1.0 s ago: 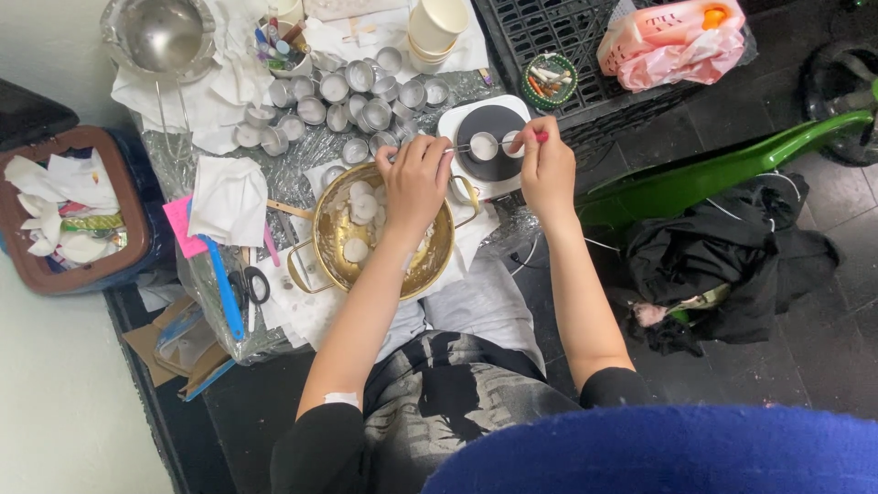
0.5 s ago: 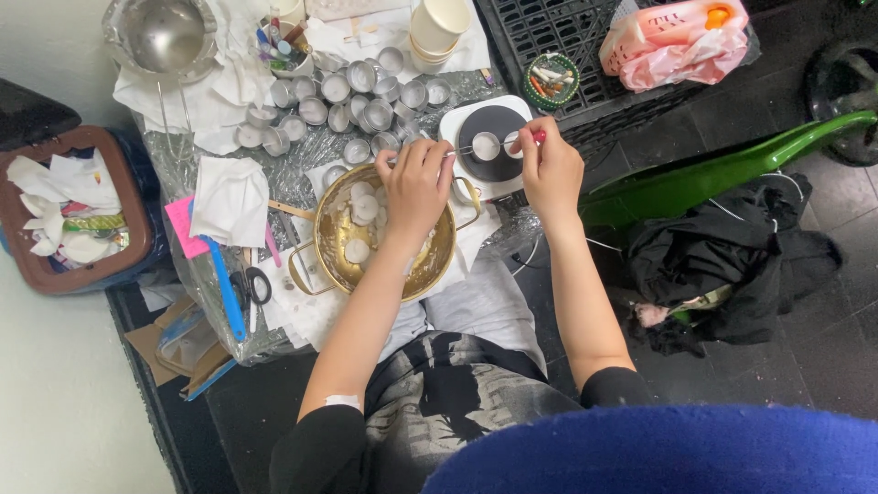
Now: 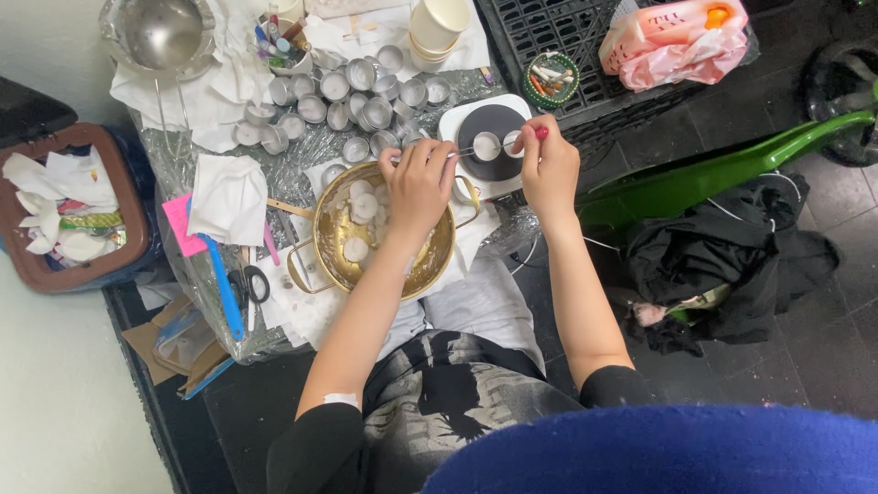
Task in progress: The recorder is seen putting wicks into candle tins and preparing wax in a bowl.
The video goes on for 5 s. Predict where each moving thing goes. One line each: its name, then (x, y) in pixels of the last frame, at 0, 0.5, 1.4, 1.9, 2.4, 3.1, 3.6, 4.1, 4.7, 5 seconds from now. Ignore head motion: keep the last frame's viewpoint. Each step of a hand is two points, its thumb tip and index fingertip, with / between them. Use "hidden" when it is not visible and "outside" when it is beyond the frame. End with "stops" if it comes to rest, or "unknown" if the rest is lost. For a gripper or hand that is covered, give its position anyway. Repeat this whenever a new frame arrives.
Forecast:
red-handled pick tool: (535, 134) (532, 135) (521, 132) (564, 131) (561, 138) (557, 144) (563, 136) (561, 134) (565, 137) (556, 131)
right hand: (527, 126)/(524, 134) (521, 126)/(523, 133) (511, 123)/(510, 130) (561, 118)/(552, 125) (559, 127)/(554, 133) (552, 133)/(547, 141) (559, 125)/(556, 133) (557, 122)/(553, 130) (560, 125)/(555, 133) (551, 121)/(547, 128)

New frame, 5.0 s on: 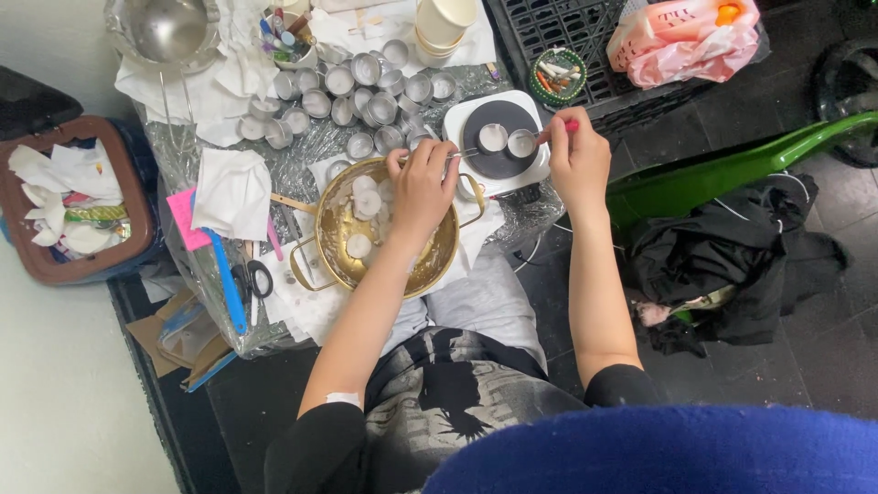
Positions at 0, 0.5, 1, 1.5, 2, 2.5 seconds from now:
red-handled pick tool: (561, 129) (553, 132) (579, 143) (579, 147) (581, 152) (492, 194)
thin metal tool: (453, 154) (453, 153) (458, 153) (448, 176) (438, 199) (428, 222)
small candle tin with wax: (521, 143) (521, 143) (521, 143) (525, 145) (519, 155) (450, 221)
left hand: (457, 159)/(454, 152) (458, 160)/(454, 152) (466, 158)/(462, 149) (496, 159)/(508, 146) (487, 162)/(504, 148) (426, 225)/(430, 212)
right hand: (556, 119)/(552, 126) (549, 122)/(547, 127) (576, 131)/(569, 137) (577, 135)/(568, 144) (579, 143)/(570, 149) (488, 182)/(485, 199)

